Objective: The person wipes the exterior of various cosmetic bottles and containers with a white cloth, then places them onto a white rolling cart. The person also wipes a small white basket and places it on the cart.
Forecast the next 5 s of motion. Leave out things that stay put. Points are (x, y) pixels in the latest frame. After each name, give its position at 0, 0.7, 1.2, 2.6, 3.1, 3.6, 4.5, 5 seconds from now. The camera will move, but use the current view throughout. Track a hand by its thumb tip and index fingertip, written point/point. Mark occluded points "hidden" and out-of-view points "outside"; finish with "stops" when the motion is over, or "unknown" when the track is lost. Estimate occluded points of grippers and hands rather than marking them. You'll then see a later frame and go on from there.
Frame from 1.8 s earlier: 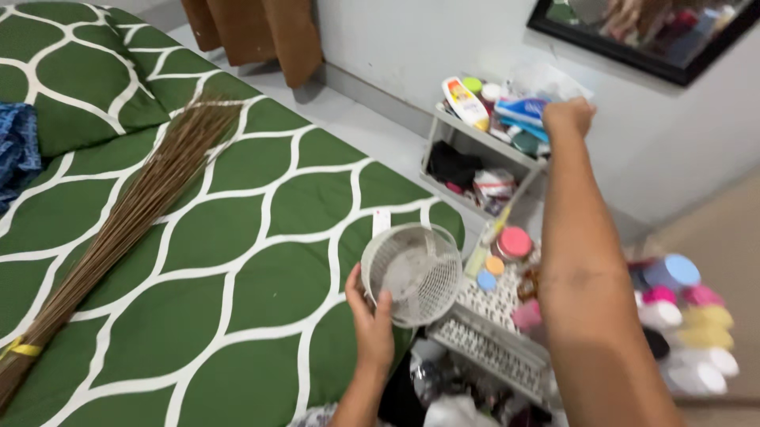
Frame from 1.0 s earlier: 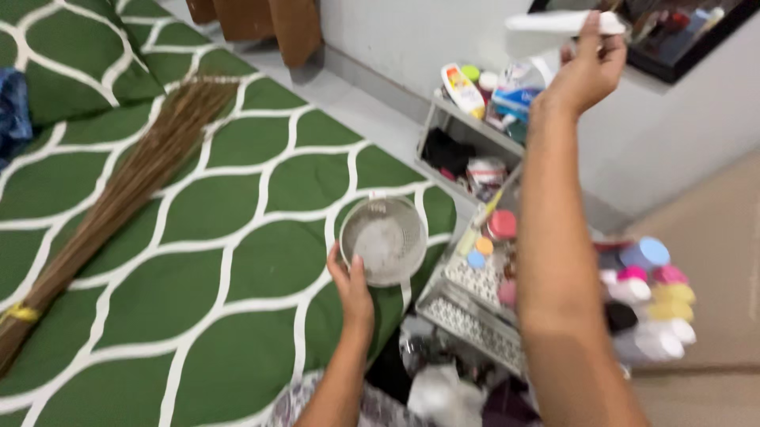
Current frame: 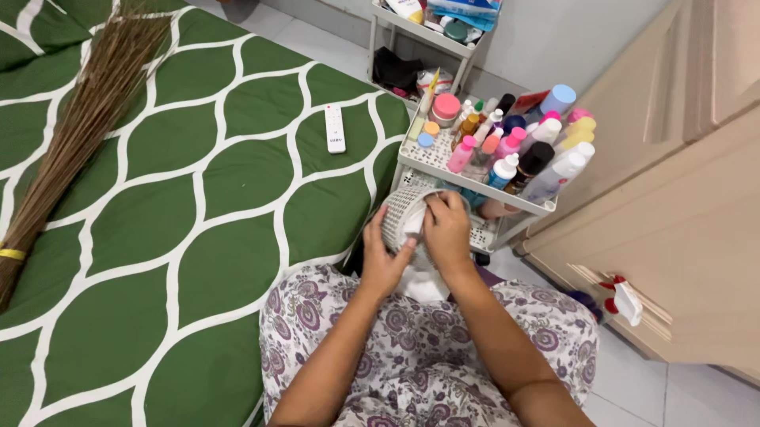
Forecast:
small white perforated basket: (412, 221) (423, 216) (411, 218) (417, 232) (420, 228) (430, 227) (425, 223) (420, 223)
white tissue wipe: (412, 223) (410, 227) hidden (461, 223) (487, 224) hidden hidden hidden
left hand: (412, 242)/(381, 207) (397, 232)/(381, 197) (406, 248)/(391, 209) (390, 233)/(377, 207) (388, 237)/(378, 202) (411, 248)/(394, 210) stops
right hand: (426, 209)/(421, 200) (417, 232)/(415, 220) (399, 223)/(396, 210) (479, 246)/(449, 215) (464, 238)/(468, 222) (406, 229)/(408, 215) (405, 255)/(400, 249) (403, 216)/(402, 204)

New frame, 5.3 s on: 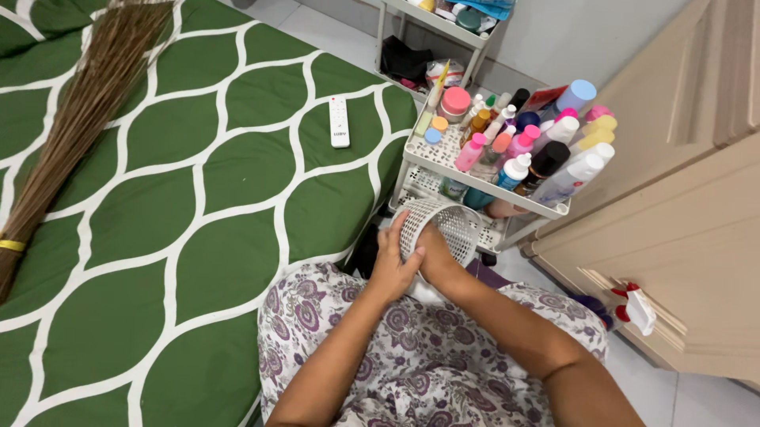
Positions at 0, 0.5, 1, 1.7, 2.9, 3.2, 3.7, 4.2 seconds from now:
small white perforated basket: (437, 232) (432, 236) (420, 220) (415, 224) (444, 239) (430, 238) (422, 224) (418, 225)
white tissue wipe: hidden hidden (439, 234) (483, 240) hidden hidden (450, 243) (530, 260)
left hand: (422, 252)/(403, 210) (435, 272)/(423, 223) (398, 241)/(378, 203) (373, 229)/(385, 205) (420, 254)/(406, 214) (430, 268)/(415, 220) (401, 239)/(375, 201) (378, 233)/(372, 196)
right hand: (401, 243)/(396, 230) (410, 253)/(405, 231) (448, 232)/(435, 218) (519, 242)/(499, 238) (420, 245)/(412, 230) (423, 229)/(421, 219) (455, 250)/(453, 234) (535, 261)/(528, 251)

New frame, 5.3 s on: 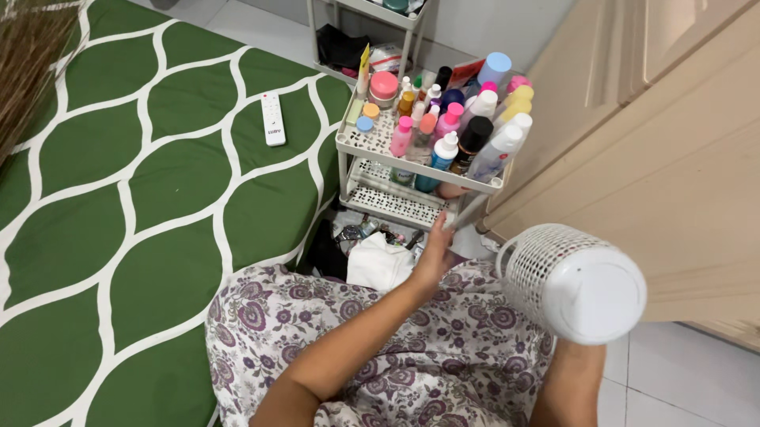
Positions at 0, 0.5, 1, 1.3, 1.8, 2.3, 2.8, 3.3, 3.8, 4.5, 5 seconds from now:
small white perforated basket: (572, 282) (397, 251) (237, 168) stops
white folded cloth: (380, 262) (382, 250) (383, 240) (420, 222) (433, 236) (436, 241) (318, 305) outside (163, 417) (199, 384) (186, 406)
black cosmetic pencil: hidden hidden hidden hidden hidden hidden (372, 221) (375, 217) (377, 216) (371, 193) (334, 180)
left hand: (440, 224)/(445, 210) (362, 217)/(367, 216) (275, 192)/(270, 187) (281, 182)/(275, 173) (387, 238)/(384, 235) (388, 220)/(386, 219) (375, 200)/(380, 203) (378, 202)/(383, 204) (381, 202)/(386, 205) (369, 180)/(379, 181) (325, 165)/(337, 159)
right hand: (580, 266)/(564, 253) (461, 225)/(445, 223) (402, 228)/(403, 223) (441, 214)/(441, 212) (451, 223)/(454, 217) (450, 226)/(452, 218) (342, 337)/(331, 312) outside outside outside outside

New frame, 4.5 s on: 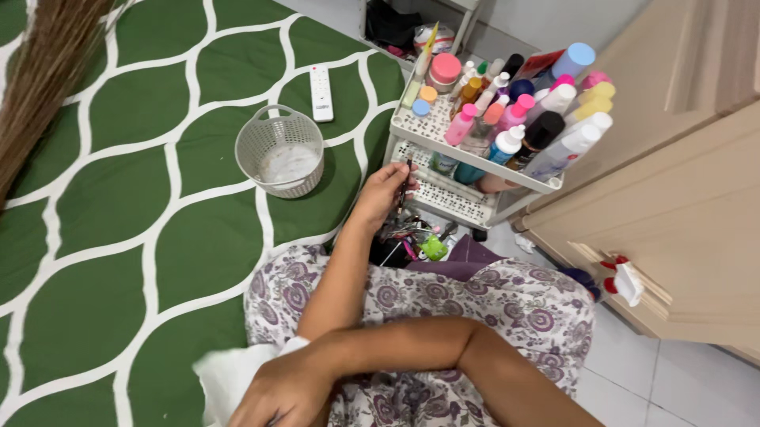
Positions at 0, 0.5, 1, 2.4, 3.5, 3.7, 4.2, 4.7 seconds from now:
white folded cloth: (237, 377) (223, 397) (379, 293) (433, 233) (444, 211) (441, 212) (478, 209) (447, 214)
black cosmetic pencil: (405, 184) (374, 170) (386, 177) (438, 191) (397, 167) (452, 198) (444, 212) hidden
left hand: (404, 170)/(414, 171) (365, 155)/(378, 148) (382, 169)/(389, 159) (440, 204)/(441, 199) (396, 181)/(401, 165) (433, 211)/(433, 199) (434, 220)/(438, 212) (440, 226)/(444, 229)
right hand: outside outside (382, 292)/(390, 284) (439, 214)/(436, 198) (453, 206)/(450, 197) (452, 201)/(442, 194) (501, 193)/(492, 185) (463, 201)/(450, 198)

